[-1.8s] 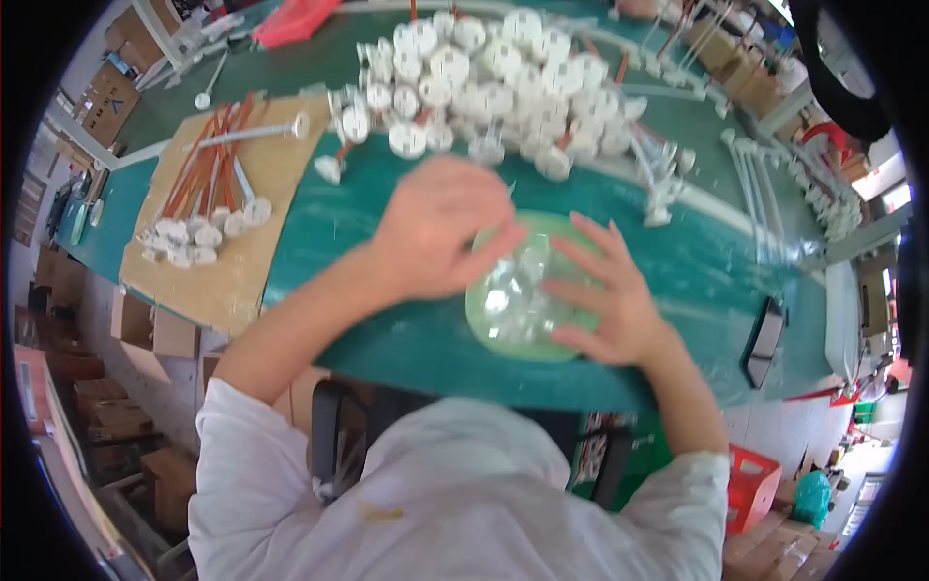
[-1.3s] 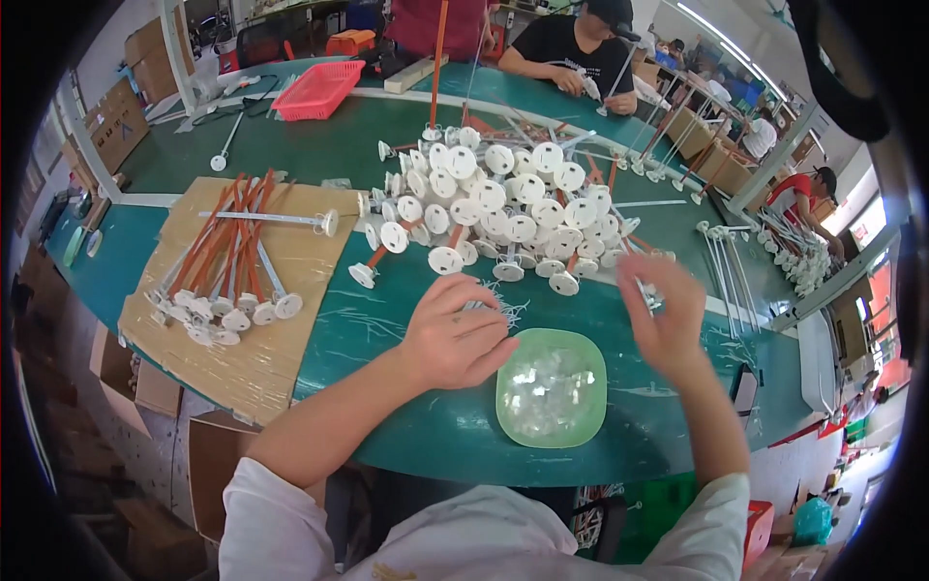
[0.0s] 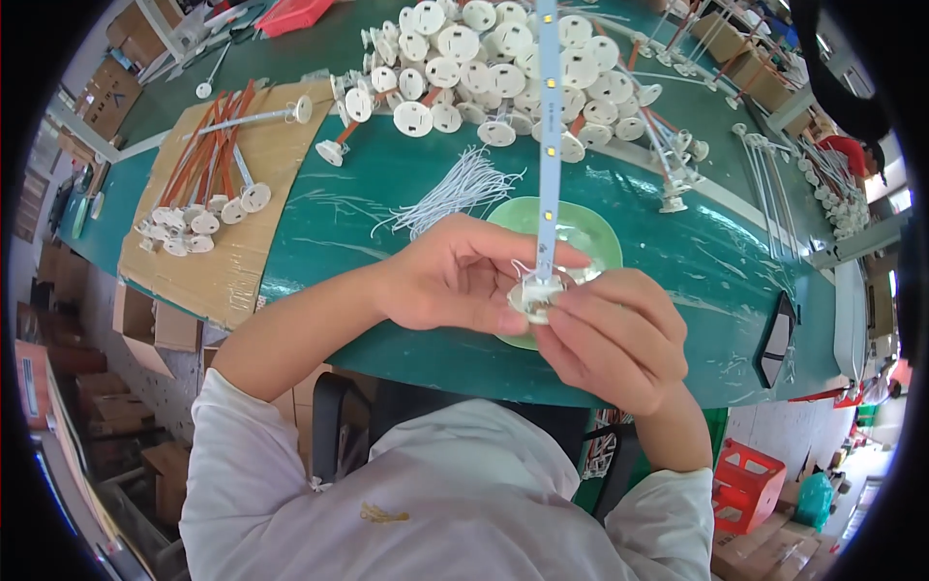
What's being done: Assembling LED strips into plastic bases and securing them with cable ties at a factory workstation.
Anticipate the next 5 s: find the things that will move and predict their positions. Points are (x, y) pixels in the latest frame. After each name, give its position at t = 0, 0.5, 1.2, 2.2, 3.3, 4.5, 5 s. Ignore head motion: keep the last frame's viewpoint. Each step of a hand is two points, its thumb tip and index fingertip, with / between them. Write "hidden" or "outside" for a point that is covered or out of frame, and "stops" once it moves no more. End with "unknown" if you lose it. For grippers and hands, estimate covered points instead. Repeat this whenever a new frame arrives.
LED strip with round white base: (549, 153) (590, 172) (680, 282) (580, 227) (567, 221) (646, 184) (690, 273)
left hand: (525, 329)/(590, 253) (524, 316)/(559, 259) (528, 321)/(541, 245) (528, 285)/(575, 302) (528, 320)/(560, 283) (526, 315)/(539, 276) (529, 296)/(540, 236)
right hand: (553, 310)/(575, 310) (581, 294)/(601, 240) (581, 279)/(577, 253) (557, 287)/(551, 289) (558, 281)/(555, 289) (553, 276)/(549, 266) (578, 278)/(560, 256)

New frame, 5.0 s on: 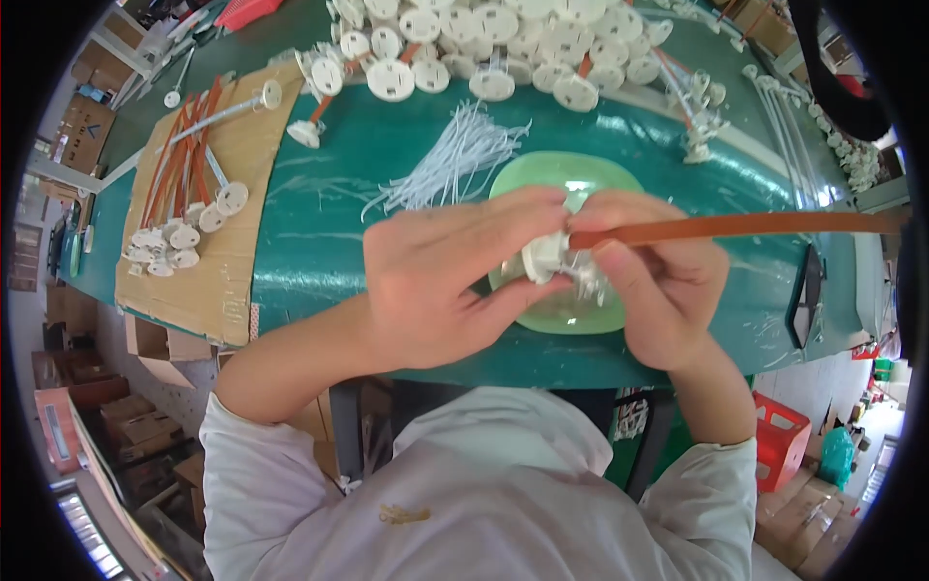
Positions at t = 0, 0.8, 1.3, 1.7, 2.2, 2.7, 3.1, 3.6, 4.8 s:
LED strip with round white base: (718, 227) (659, 174) (585, 181) (585, 185) (604, 175) (658, 195) (694, 268) (681, 216) (659, 535)
left hand: (552, 273)/(561, 202) (553, 264)/(584, 222) (561, 328)/(596, 263) (567, 323)/(592, 271) (564, 314)/(585, 288) (568, 318)/(571, 258) (516, 258)/(551, 224) (548, 263)/(552, 211) outside/(606, 484)
right hand: (612, 251)/(589, 225) (632, 212)/(614, 211) (594, 207)/(587, 218) (595, 240)/(592, 249) (607, 215)/(594, 226) (625, 237)/(609, 218) (610, 252)/(598, 242) (621, 355)/(654, 356) (587, 552)/(580, 540)

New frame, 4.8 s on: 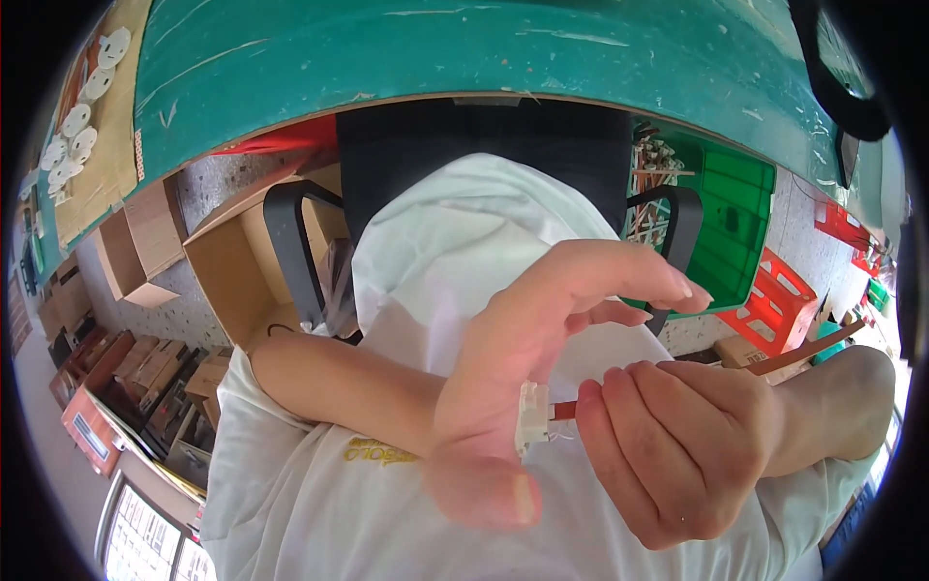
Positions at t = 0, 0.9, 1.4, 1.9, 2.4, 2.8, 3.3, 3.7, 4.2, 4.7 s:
LED strip with round white base: (697, 385) (701, 296) (727, 260) (730, 249) hidden hidden hidden hidden hidden hidden
left hand: (378, 547)/(662, 277) (561, 394)/(657, 212) (595, 379)/(709, 237) (423, 80)/(717, 80) (316, 50)/(210, 28) (295, 78)/(205, 72) (328, 41)/(224, 33) (327, 37)/(241, 15) (356, 53)/(272, 30) unknown
right hand: (618, 415)/(610, 394) (646, 370)/(633, 340) (653, 417)/(653, 401) (674, 396)/(662, 371) unknown

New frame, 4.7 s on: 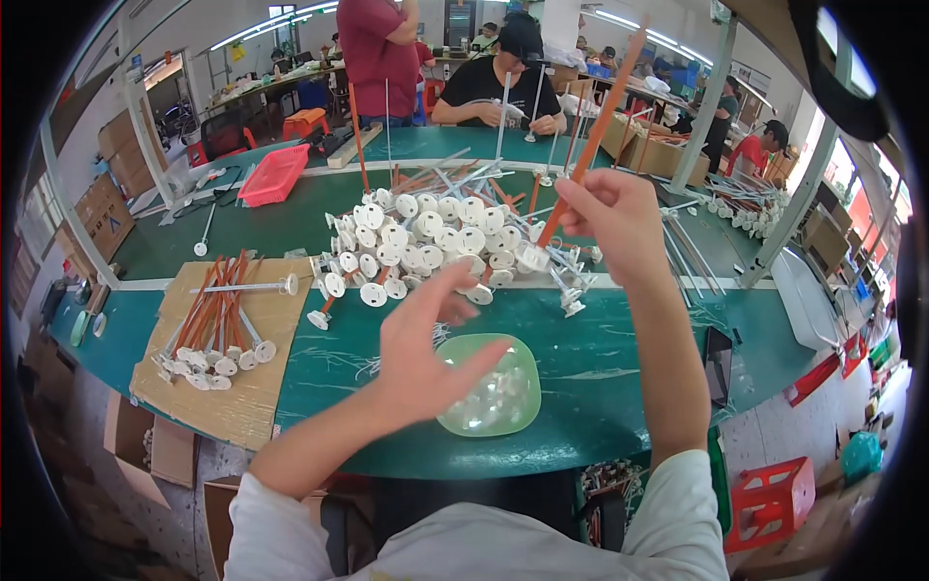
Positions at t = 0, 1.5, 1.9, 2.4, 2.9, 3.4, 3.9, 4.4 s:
LED strip with round white base: (592, 142) (514, 227) (457, 264) (449, 303) (440, 303) (432, 296) (423, 298) (419, 347)
small clear plastic tab: hidden hidden hidden hidden hidden (488, 385) (475, 361) (471, 360)
left hand: (504, 346)/(477, 284) (475, 284)/(525, 269) (414, 306)/(456, 299) (455, 361)/(488, 336) (453, 343)/(473, 320) (455, 346)/(460, 320) (456, 360)/(464, 328) (462, 377)/(460, 322)
right hand: (565, 181)/(568, 192) (557, 250)/(554, 251) (491, 393)/(483, 377) (491, 362)/(490, 348) (500, 346)/(496, 333) (512, 399)/(501, 384) (490, 369)/(491, 360) (493, 379)/(489, 364)

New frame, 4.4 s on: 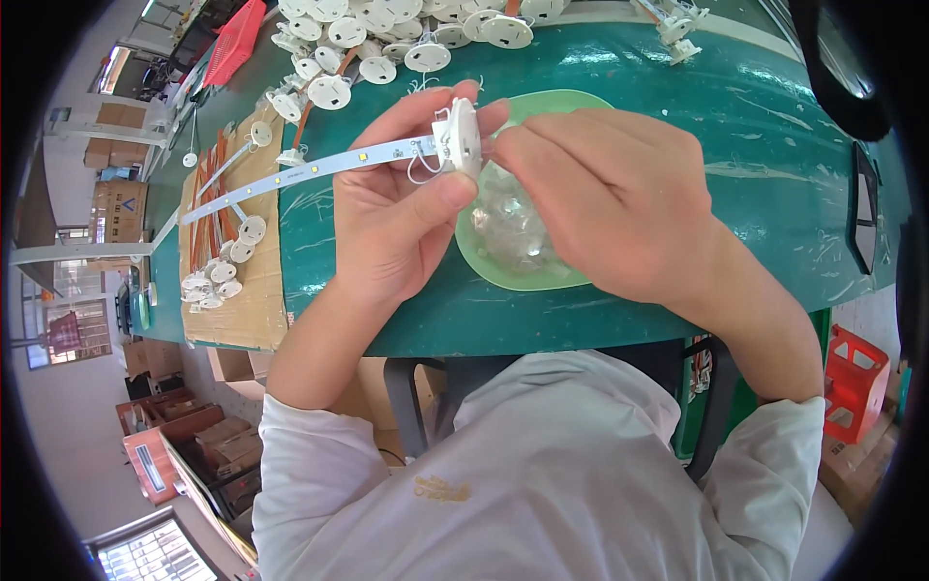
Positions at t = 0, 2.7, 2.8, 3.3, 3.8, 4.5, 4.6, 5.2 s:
LED strip with round white base: (327, 167) (218, 189) stops
LED strip with round white base: (228, 164) (224, 185) (224, 190) (213, 217) (200, 215) (213, 218) stops
left hand: (468, 190)/(441, 81) (271, 174)/(262, 172) (266, 201)/(256, 192) (262, 261)/(250, 237) (255, 259)/(232, 228) (532, 147)/(537, 53) (539, 179)/(543, 76) (532, 235)/(519, 141)

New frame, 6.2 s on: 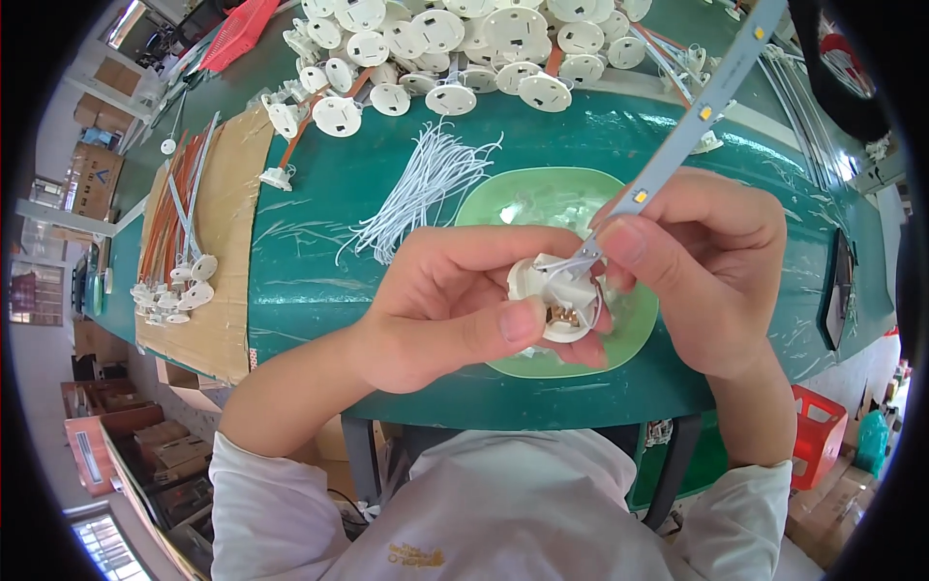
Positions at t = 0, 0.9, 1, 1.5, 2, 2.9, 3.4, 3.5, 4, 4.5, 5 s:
LED strip with round white base: (685, 138) (515, 42) (572, 35) (599, 75) (518, 48) (438, 47) (429, 60) (440, 63) (434, 54) (216, 39) (290, 455)
small clear plastic tab: hidden hidden hidden hidden hidden (542, 236) (553, 229) (549, 237) (539, 236) (505, 287) hidden
left hand: (535, 316)/(607, 246) (510, 281)/(567, 172) (519, 288)/(576, 188) (536, 272)/(595, 201) (504, 231)/(566, 171) (482, 163)/(504, 96) (480, 192)/(512, 118) (487, 200)/(514, 121) (473, 190)/(512, 126) (400, 302)/(432, 139) (390, 567)/(437, 502)
right hand: (624, 237)/(619, 237) (584, 275)/(594, 256) (615, 255)/(625, 212) (618, 220)/(631, 171) (591, 240)/(591, 239) (584, 245)/(571, 230) (586, 241)/(591, 232) (580, 248)/(585, 237) (576, 253)/(566, 233) (569, 335)/(543, 325) (471, 559)/(458, 560)

